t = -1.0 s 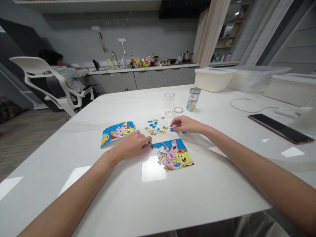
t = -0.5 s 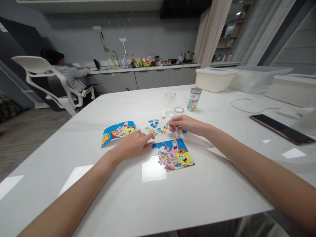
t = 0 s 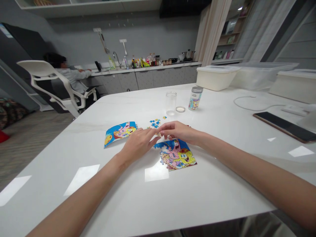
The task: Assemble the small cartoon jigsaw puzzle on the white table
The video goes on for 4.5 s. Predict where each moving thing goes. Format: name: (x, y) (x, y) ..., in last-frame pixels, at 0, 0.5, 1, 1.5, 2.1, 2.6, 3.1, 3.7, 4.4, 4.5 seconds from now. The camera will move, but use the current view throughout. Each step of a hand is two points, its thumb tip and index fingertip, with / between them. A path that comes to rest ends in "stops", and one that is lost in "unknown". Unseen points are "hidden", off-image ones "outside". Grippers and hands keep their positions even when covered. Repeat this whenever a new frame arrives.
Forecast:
left hand: (159, 137)/(158, 134) (157, 134)/(157, 134) (160, 134)/(163, 130) (152, 134)/(154, 126) (147, 135)/(150, 134) (149, 137)/(153, 135) (147, 136)/(152, 135) (147, 138)/(152, 137) (149, 137)/(155, 133) (149, 137)/(156, 133)
right hand: (160, 134)/(157, 134) (161, 134)/(160, 132) (160, 135)/(159, 133) (166, 124)/(161, 123) (178, 120)/(174, 119) (175, 119)/(173, 120) (177, 119)/(174, 120) (177, 128)/(174, 127) (189, 130)/(185, 127) (187, 128)/(183, 127)

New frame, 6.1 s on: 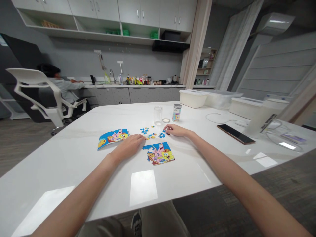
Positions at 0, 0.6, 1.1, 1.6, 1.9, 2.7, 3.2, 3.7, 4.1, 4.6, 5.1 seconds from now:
left hand: (139, 143)/(146, 142) (140, 143)/(146, 142) (139, 143)/(145, 140) (138, 144)/(144, 142) (138, 143)/(142, 141) (140, 139)/(143, 137) (140, 139)/(144, 137) (143, 141)/(144, 137) (142, 140)/(140, 140) (142, 140)/(141, 140) (143, 142)/(143, 141)
right hand: (166, 133)/(164, 131) (165, 133)/(164, 132) (164, 134)/(166, 132) (165, 134)/(164, 133) (165, 134)/(167, 133) (165, 133)/(165, 133) (164, 133)/(165, 133) (164, 132)/(164, 131) (157, 133)/(156, 135) (160, 134)/(156, 136) (157, 129)/(159, 134)

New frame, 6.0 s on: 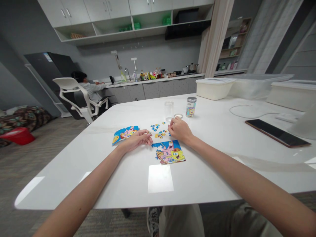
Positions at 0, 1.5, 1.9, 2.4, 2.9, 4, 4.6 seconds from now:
right hand: (169, 125)/(170, 131) (173, 131)/(168, 130) (171, 133)/(171, 133) (172, 133)/(171, 131) (169, 129)/(167, 129) (168, 129)/(168, 126) (168, 126)/(169, 126)

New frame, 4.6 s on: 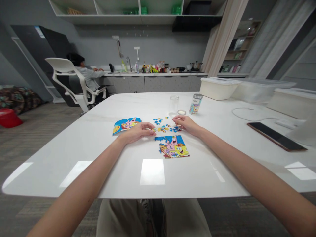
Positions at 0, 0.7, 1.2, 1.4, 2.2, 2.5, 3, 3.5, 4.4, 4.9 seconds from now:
small blue puzzle piece: (173, 120) (167, 124) (168, 124) (170, 122) (172, 121) (172, 122) (170, 121) (171, 122) stops
right hand: (172, 120)/(173, 121) (169, 127)/(167, 125) (169, 125)/(168, 124) (170, 122)/(169, 123) (171, 125)/(171, 121) (171, 124)/(171, 121) (171, 123)/(170, 122) (172, 126)/(170, 121) (170, 122)/(171, 122) (171, 125)/(169, 123)

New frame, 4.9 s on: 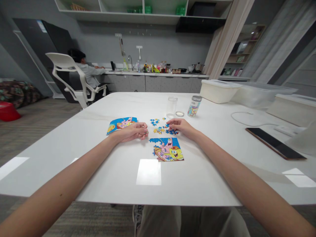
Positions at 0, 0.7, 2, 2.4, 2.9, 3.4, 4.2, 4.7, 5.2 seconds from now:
small yellowish puzzle piece: (147, 128) (153, 129) (150, 130) (148, 132) (151, 131) stops
left hand: (148, 131)/(144, 131) (153, 130)/(156, 130) (149, 130)/(151, 132) (147, 132)/(149, 134) (148, 133)/(151, 135) (147, 133)/(151, 133) stops

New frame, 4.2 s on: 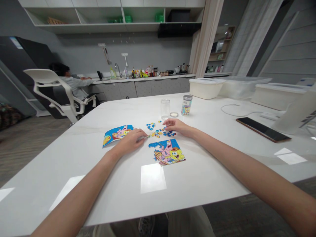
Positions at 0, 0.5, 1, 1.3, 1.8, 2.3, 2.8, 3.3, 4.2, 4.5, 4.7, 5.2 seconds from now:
right hand: (165, 130)/(164, 125) (168, 132)/(164, 127) (166, 131)/(163, 126) (166, 132)/(163, 127) (165, 133)/(164, 130) (164, 132)/(163, 130) (165, 133)/(163, 129) (164, 133)/(163, 129) (166, 132)/(164, 129) (166, 131)/(165, 129) (166, 131)/(165, 129) (172, 126)/(168, 126)

